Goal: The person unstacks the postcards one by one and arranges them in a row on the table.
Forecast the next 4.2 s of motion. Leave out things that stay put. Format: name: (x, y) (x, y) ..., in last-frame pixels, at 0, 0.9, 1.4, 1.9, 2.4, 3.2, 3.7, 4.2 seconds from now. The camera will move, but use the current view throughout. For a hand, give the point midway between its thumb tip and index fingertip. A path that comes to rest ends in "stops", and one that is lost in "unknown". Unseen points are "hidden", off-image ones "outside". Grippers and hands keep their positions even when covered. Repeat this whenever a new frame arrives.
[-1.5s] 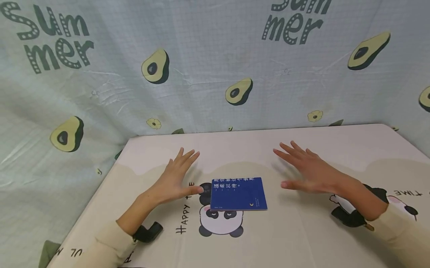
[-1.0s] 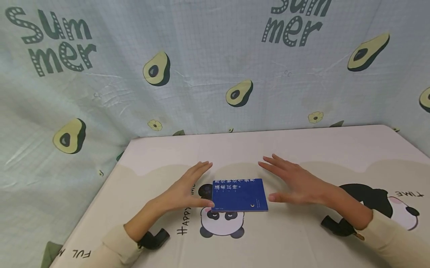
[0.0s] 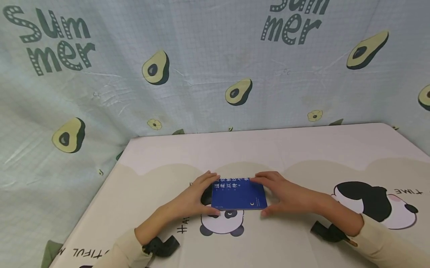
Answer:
blue postcard: (239, 194) (239, 194) (239, 193) (238, 189) (234, 179) (216, 159) (204, 147) (193, 144)
right hand: (252, 196) (253, 194) (253, 193) (252, 192) (248, 183) (231, 164) (218, 153) (206, 149)

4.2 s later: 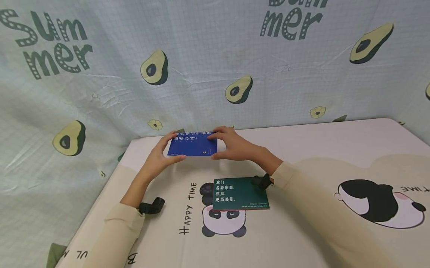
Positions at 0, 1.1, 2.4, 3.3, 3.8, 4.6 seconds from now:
blue postcard: (193, 144) (183, 149) (182, 155) stops
left hand: (178, 144) (170, 151) (169, 157) (168, 156) (167, 153) (170, 149)
right hand: (207, 149) (195, 153) (192, 158) unknown

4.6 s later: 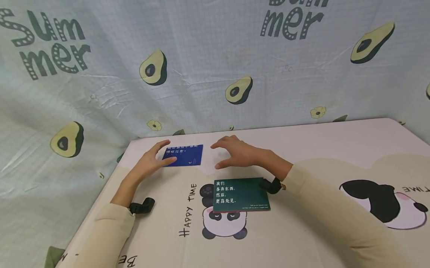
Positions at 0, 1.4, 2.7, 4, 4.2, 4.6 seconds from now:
dark green postcard: (241, 195) (242, 195) (240, 194) (238, 185) (238, 180) (235, 169)
left hand: (170, 150) (219, 189) (220, 194) (218, 187) (216, 182) (212, 170)
right hand: (211, 158) (249, 195) (253, 197) (250, 188) (250, 184) (248, 174)

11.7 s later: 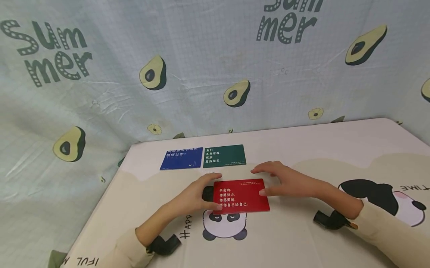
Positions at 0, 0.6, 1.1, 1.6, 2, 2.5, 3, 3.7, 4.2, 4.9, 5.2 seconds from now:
red postcard with four lines of small text: (241, 196) (240, 195) (240, 194) (241, 194) (241, 194) (241, 185) (248, 167) (260, 150) (267, 147) (268, 150) (268, 151)
left hand: (219, 191) (221, 195) (221, 194) (222, 194) (222, 193) (220, 183) (226, 169) (236, 155) (243, 150) (246, 152) (247, 153)
right hand: (253, 184) (255, 195) (255, 195) (255, 195) (255, 196) (255, 190) (263, 170) (274, 153) (281, 149) (280, 152) (279, 153)

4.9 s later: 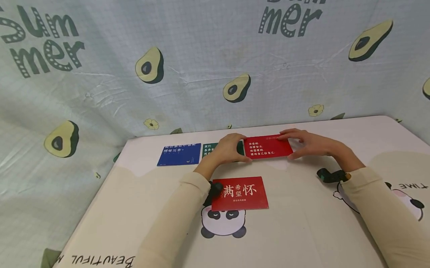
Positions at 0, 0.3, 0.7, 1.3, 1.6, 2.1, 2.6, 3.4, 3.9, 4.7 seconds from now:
left hand: (246, 149) (246, 150) (246, 151) (245, 151) (245, 151) (246, 152) (246, 152) (246, 151) (243, 150) (227, 179)

